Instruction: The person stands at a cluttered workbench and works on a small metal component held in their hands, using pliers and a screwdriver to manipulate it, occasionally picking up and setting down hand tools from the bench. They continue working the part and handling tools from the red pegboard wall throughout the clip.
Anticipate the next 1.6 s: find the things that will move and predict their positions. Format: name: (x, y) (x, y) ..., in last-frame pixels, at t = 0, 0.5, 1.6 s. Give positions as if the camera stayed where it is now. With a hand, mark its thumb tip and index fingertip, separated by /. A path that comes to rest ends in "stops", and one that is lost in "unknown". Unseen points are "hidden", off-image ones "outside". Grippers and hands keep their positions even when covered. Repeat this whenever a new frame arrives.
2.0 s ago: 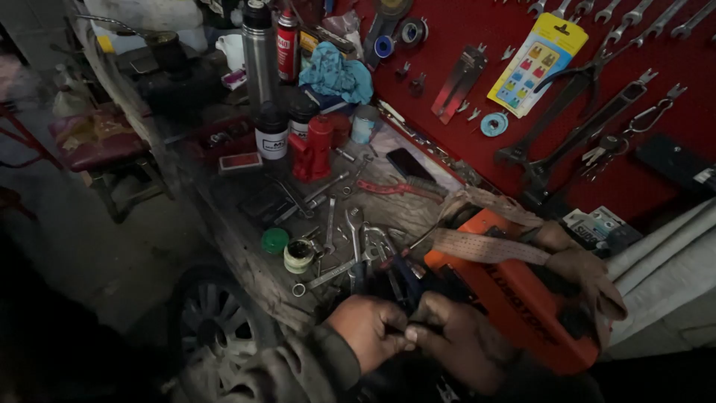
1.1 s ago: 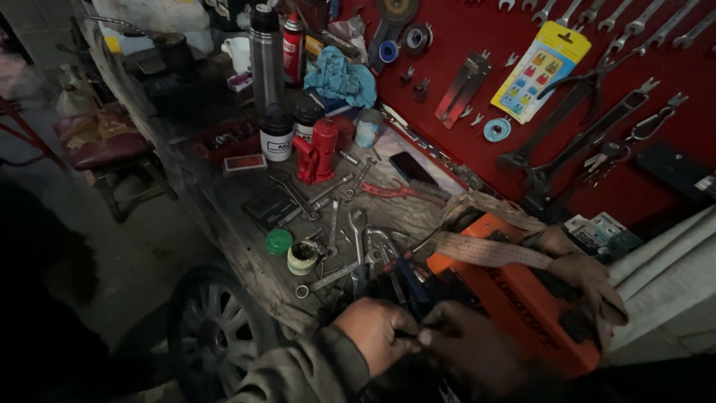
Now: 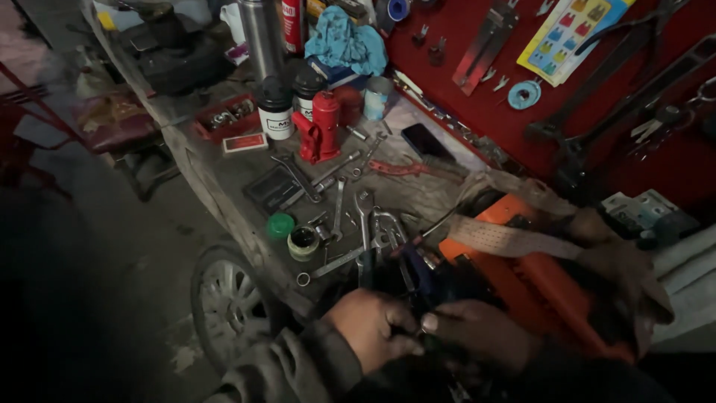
claw hammer with blue handle: (412, 255) (412, 255) (446, 244)
right hand: (427, 321)/(427, 337) (429, 327)/(420, 350) (454, 279)/(448, 263)

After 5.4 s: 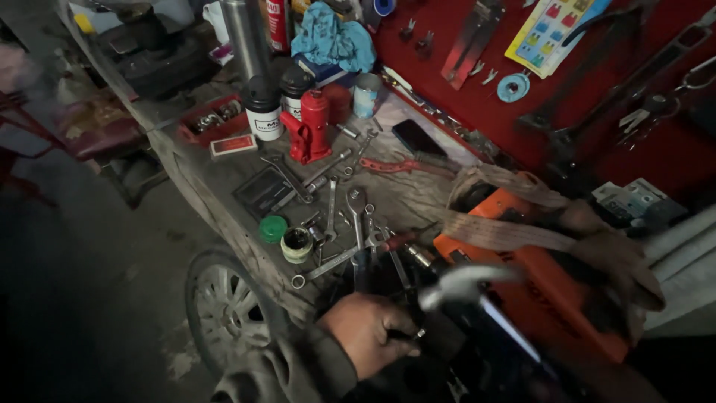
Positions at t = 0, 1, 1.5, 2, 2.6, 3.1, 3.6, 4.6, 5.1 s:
claw hammer with blue handle: (492, 311) (404, 232) stops
small metal pin component: (418, 335) (408, 328) (410, 329) (406, 328) stops
left hand: (411, 356)/(410, 336) (400, 351)/(399, 334) (402, 351)/(395, 334) (401, 348)/(399, 331) stops
right hand: (571, 341)/(548, 314) (437, 328)/(430, 319) (423, 333)/(411, 321) (413, 333)/(412, 324) (413, 333)/(412, 326) (414, 331)/(411, 322) stops

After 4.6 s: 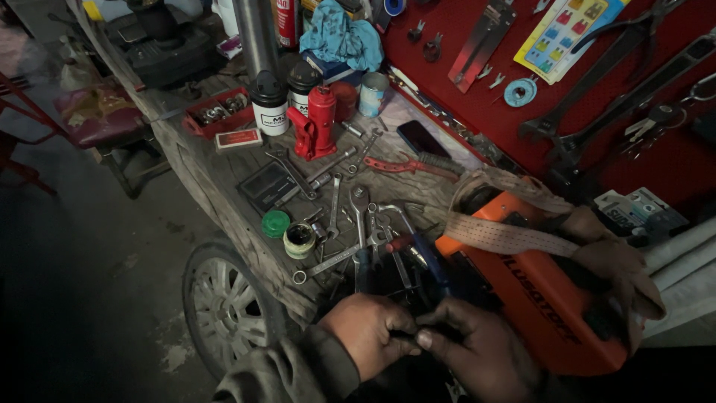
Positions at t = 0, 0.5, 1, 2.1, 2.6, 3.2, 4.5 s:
right hand: (424, 339)/(420, 328) (422, 337)/(418, 329) (438, 332)/(433, 316) (430, 319)/(418, 315) (420, 349)/(420, 316) (410, 347)/(417, 313) (410, 339)/(435, 325)

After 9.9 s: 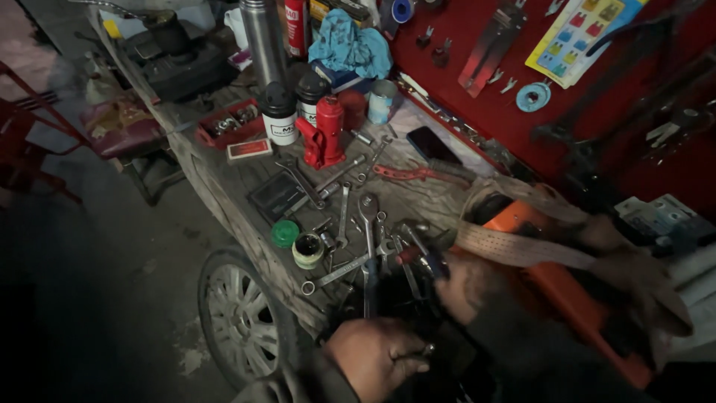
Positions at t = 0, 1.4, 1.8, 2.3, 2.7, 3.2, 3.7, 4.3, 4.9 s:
right hand: (443, 284)/(443, 257) (435, 362)/(434, 348) (434, 357)/(433, 349) (433, 355)/(433, 351) (432, 355)/(433, 351) (434, 360)/(434, 351) (434, 361)/(435, 353) (432, 359)/(430, 349) (432, 356)/(429, 342)

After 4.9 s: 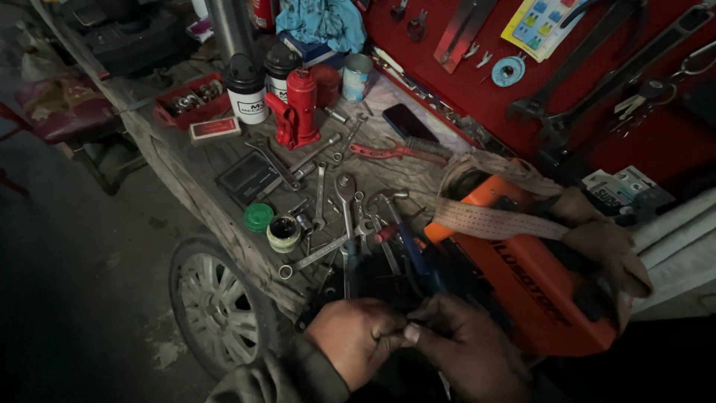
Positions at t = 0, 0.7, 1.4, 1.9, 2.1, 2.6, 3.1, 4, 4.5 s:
small metal pin component: (404, 329) (414, 322) (413, 315) (414, 324) (410, 325) stops
left hand: (407, 347)/(399, 336) (412, 344)/(406, 322) (410, 340)/(404, 316) (412, 345)/(402, 330) stops
right hand: (411, 332)/(408, 318) (440, 321)/(430, 313) (429, 308)/(416, 300) (425, 339)/(419, 308) (419, 342)/(421, 311) (417, 341)/(420, 310) (417, 346)/(421, 314) (410, 346)/(418, 314) (409, 343)/(419, 318)

